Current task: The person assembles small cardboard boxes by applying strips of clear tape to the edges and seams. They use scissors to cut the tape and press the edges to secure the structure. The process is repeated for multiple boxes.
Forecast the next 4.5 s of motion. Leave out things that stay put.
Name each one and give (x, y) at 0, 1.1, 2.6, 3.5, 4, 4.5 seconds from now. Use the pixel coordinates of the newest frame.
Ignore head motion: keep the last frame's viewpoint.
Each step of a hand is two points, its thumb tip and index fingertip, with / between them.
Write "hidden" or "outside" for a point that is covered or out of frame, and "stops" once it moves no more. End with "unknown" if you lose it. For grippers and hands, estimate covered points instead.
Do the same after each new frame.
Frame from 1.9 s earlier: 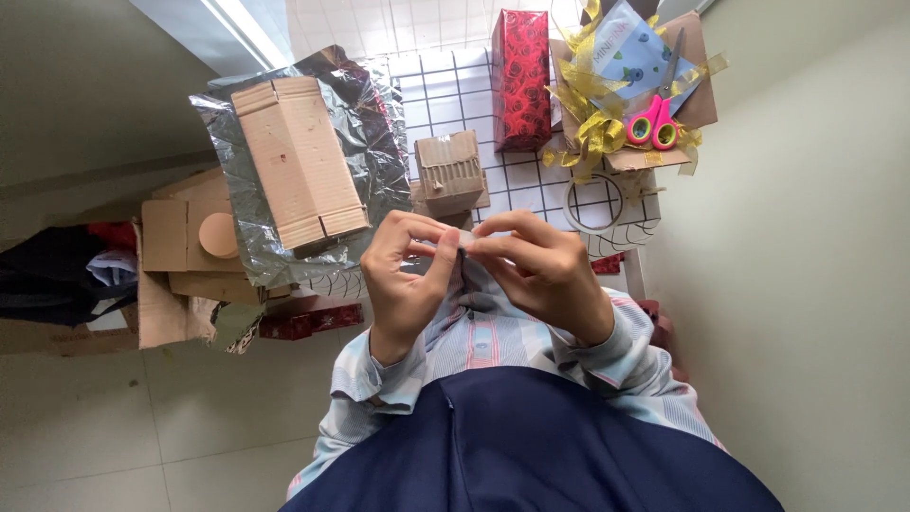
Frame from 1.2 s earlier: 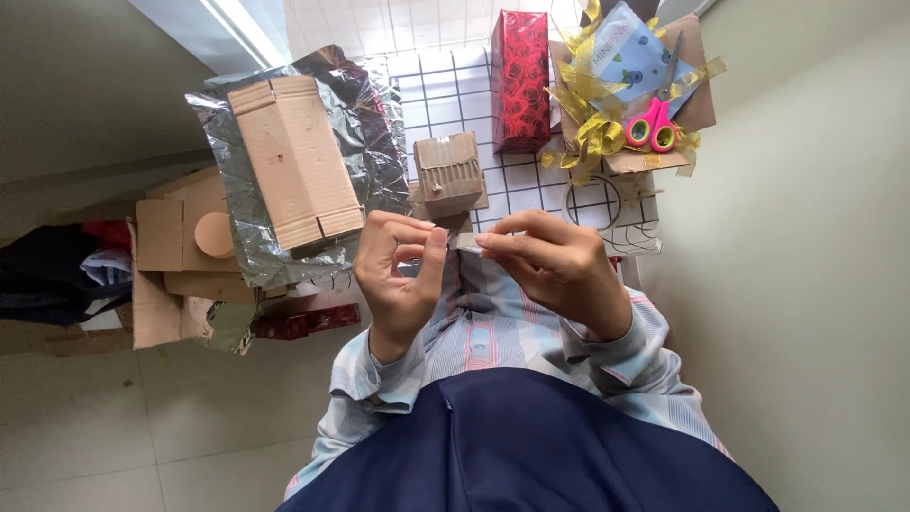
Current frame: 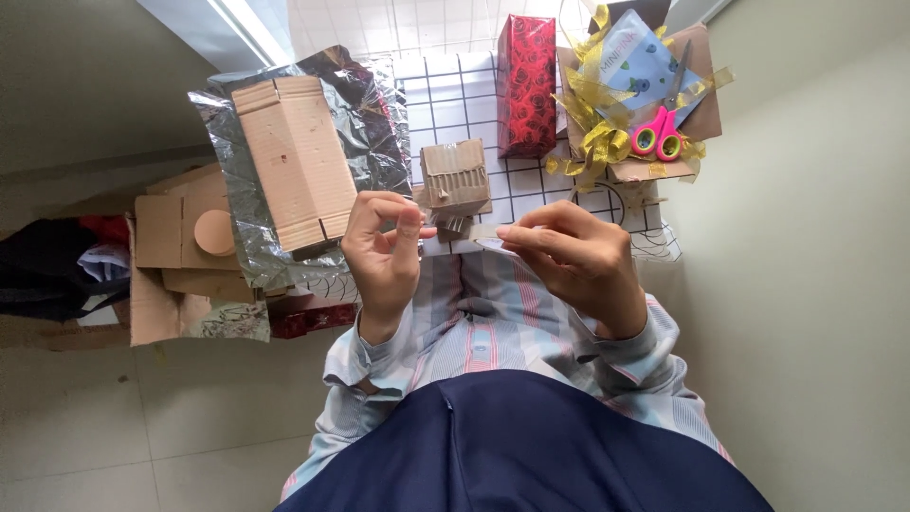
strip of clear tape: (464, 232) (468, 205) (456, 173) stops
left hand: (415, 204)/(422, 220) (423, 198)/(419, 212) (406, 175)/(405, 189) (396, 172)/(397, 183) stops
right hand: (509, 239)/(500, 237) (522, 206)/(510, 224) (515, 164)/(507, 184) (506, 162)/(505, 175) stops

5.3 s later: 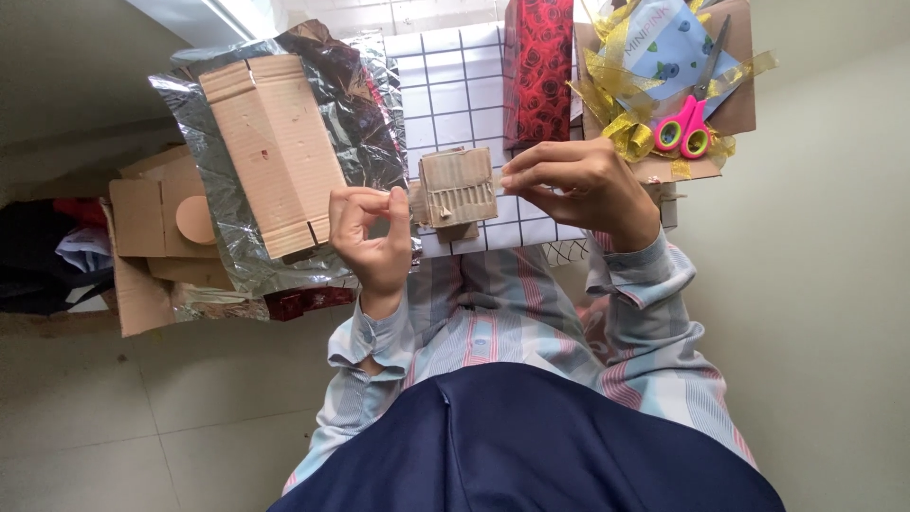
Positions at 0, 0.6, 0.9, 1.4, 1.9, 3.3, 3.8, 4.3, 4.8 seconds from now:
small cardboard box: (458, 189) (458, 189) (458, 191) (457, 192) (456, 188) (455, 194) (455, 194) (446, 197) (454, 209)
left hand: (393, 186)/(398, 205) (407, 184)/(412, 200) (409, 182)/(412, 196) (409, 182)/(412, 199) (410, 181)/(413, 199) (406, 183)/(409, 199) (408, 183)/(411, 202) (412, 183)/(415, 202) (438, 192)/(437, 211)
right hand: (507, 180)/(509, 194) (500, 181)/(500, 193) (504, 184)/(499, 198) (504, 194)/(491, 178) (498, 201)/(487, 181) (435, 238)/(450, 189) (447, 226)/(465, 194) (438, 231)/(415, 163) (465, 239)/(456, 187)

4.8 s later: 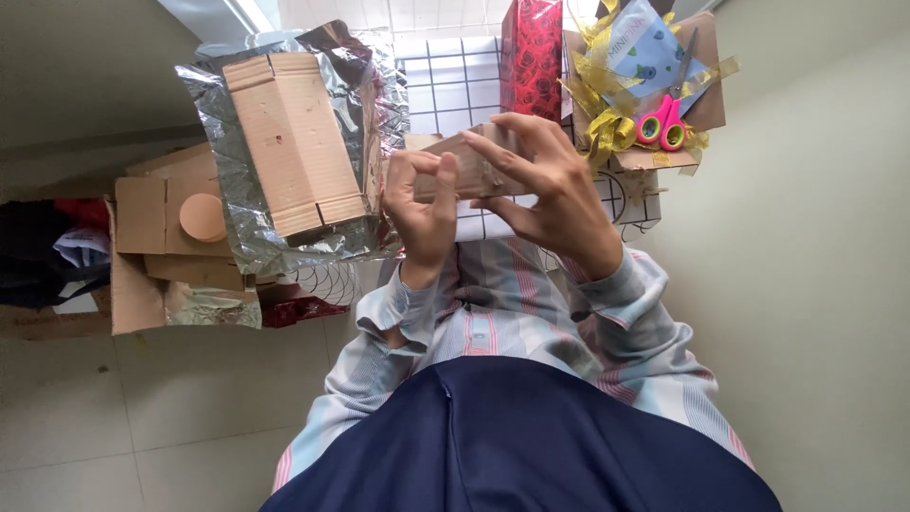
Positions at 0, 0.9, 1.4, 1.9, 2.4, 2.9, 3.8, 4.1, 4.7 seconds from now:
small cardboard box: (462, 168) (445, 198) (438, 197) (434, 192) (430, 186) (437, 179) (424, 211) stops
left hand: (447, 153)/(445, 174) (499, 184)/(486, 202) (493, 184)/(482, 199) (489, 176)/(477, 186) (487, 170)/(475, 178) (467, 169)/(464, 168) (488, 242)/(474, 165) stops
right hand: (471, 198)/(466, 140) (500, 229)/(519, 169) (495, 227)/(515, 168) (492, 221)/(512, 165) (489, 219)/(511, 162) (497, 216)/(520, 154) (514, 238)/(506, 200) (509, 240)/(498, 204) (510, 248)/(508, 204)

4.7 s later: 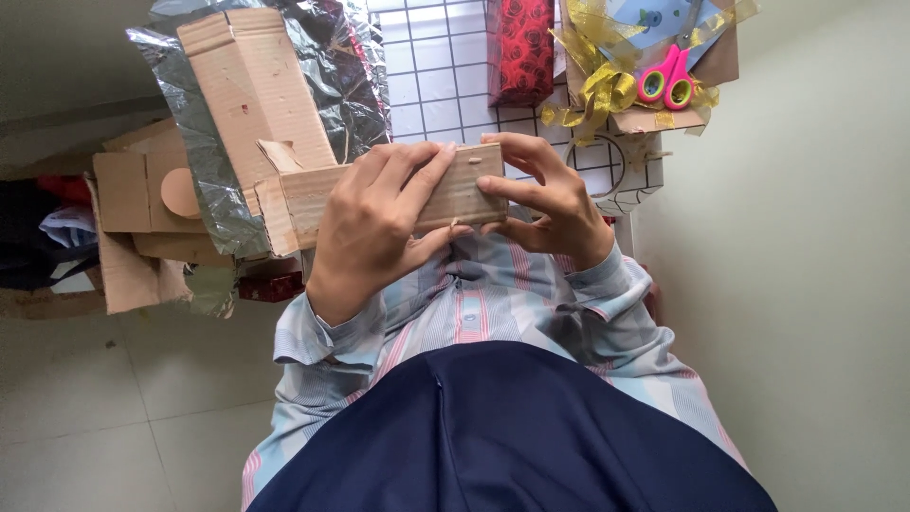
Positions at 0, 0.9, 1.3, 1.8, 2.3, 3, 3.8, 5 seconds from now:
small cardboard box: (391, 195) (385, 198) (377, 203) (380, 200) (381, 192) (377, 192) (397, 190) (447, 175)
left hand: (464, 224)/(447, 144) (456, 227)/(439, 151) (450, 228)/(430, 155) (450, 228)/(435, 152) (450, 219)/(435, 145) (450, 220)/(433, 145) (461, 214)/(451, 150) (449, 245)/(405, 115)
right hand: (485, 231)/(482, 183) (473, 233)/(472, 184) (466, 232)/(454, 194) (469, 235)/(468, 187) (466, 223)/(457, 184) (465, 224)/(464, 183) (472, 234)/(493, 176) (482, 219)/(481, 162)

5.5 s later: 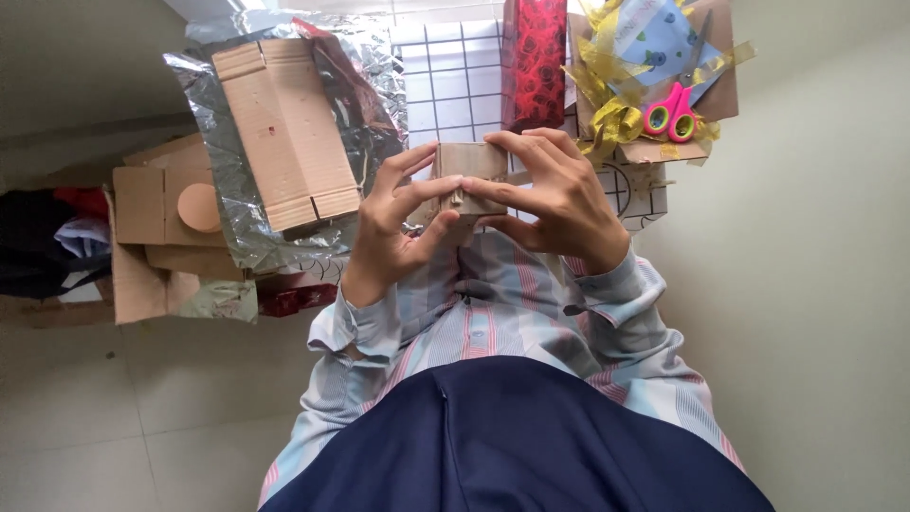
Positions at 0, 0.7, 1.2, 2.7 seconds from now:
small cardboard box: (469, 182) (475, 180) (480, 179) (459, 132)
left hand: (457, 210)/(457, 179) (474, 216)/(465, 186) (483, 213)/(483, 173) (476, 206)/(424, 173)
right hand: (473, 217)/(464, 184) (479, 217)/(489, 185) (489, 213)/(493, 183) (464, 181)/(479, 150)

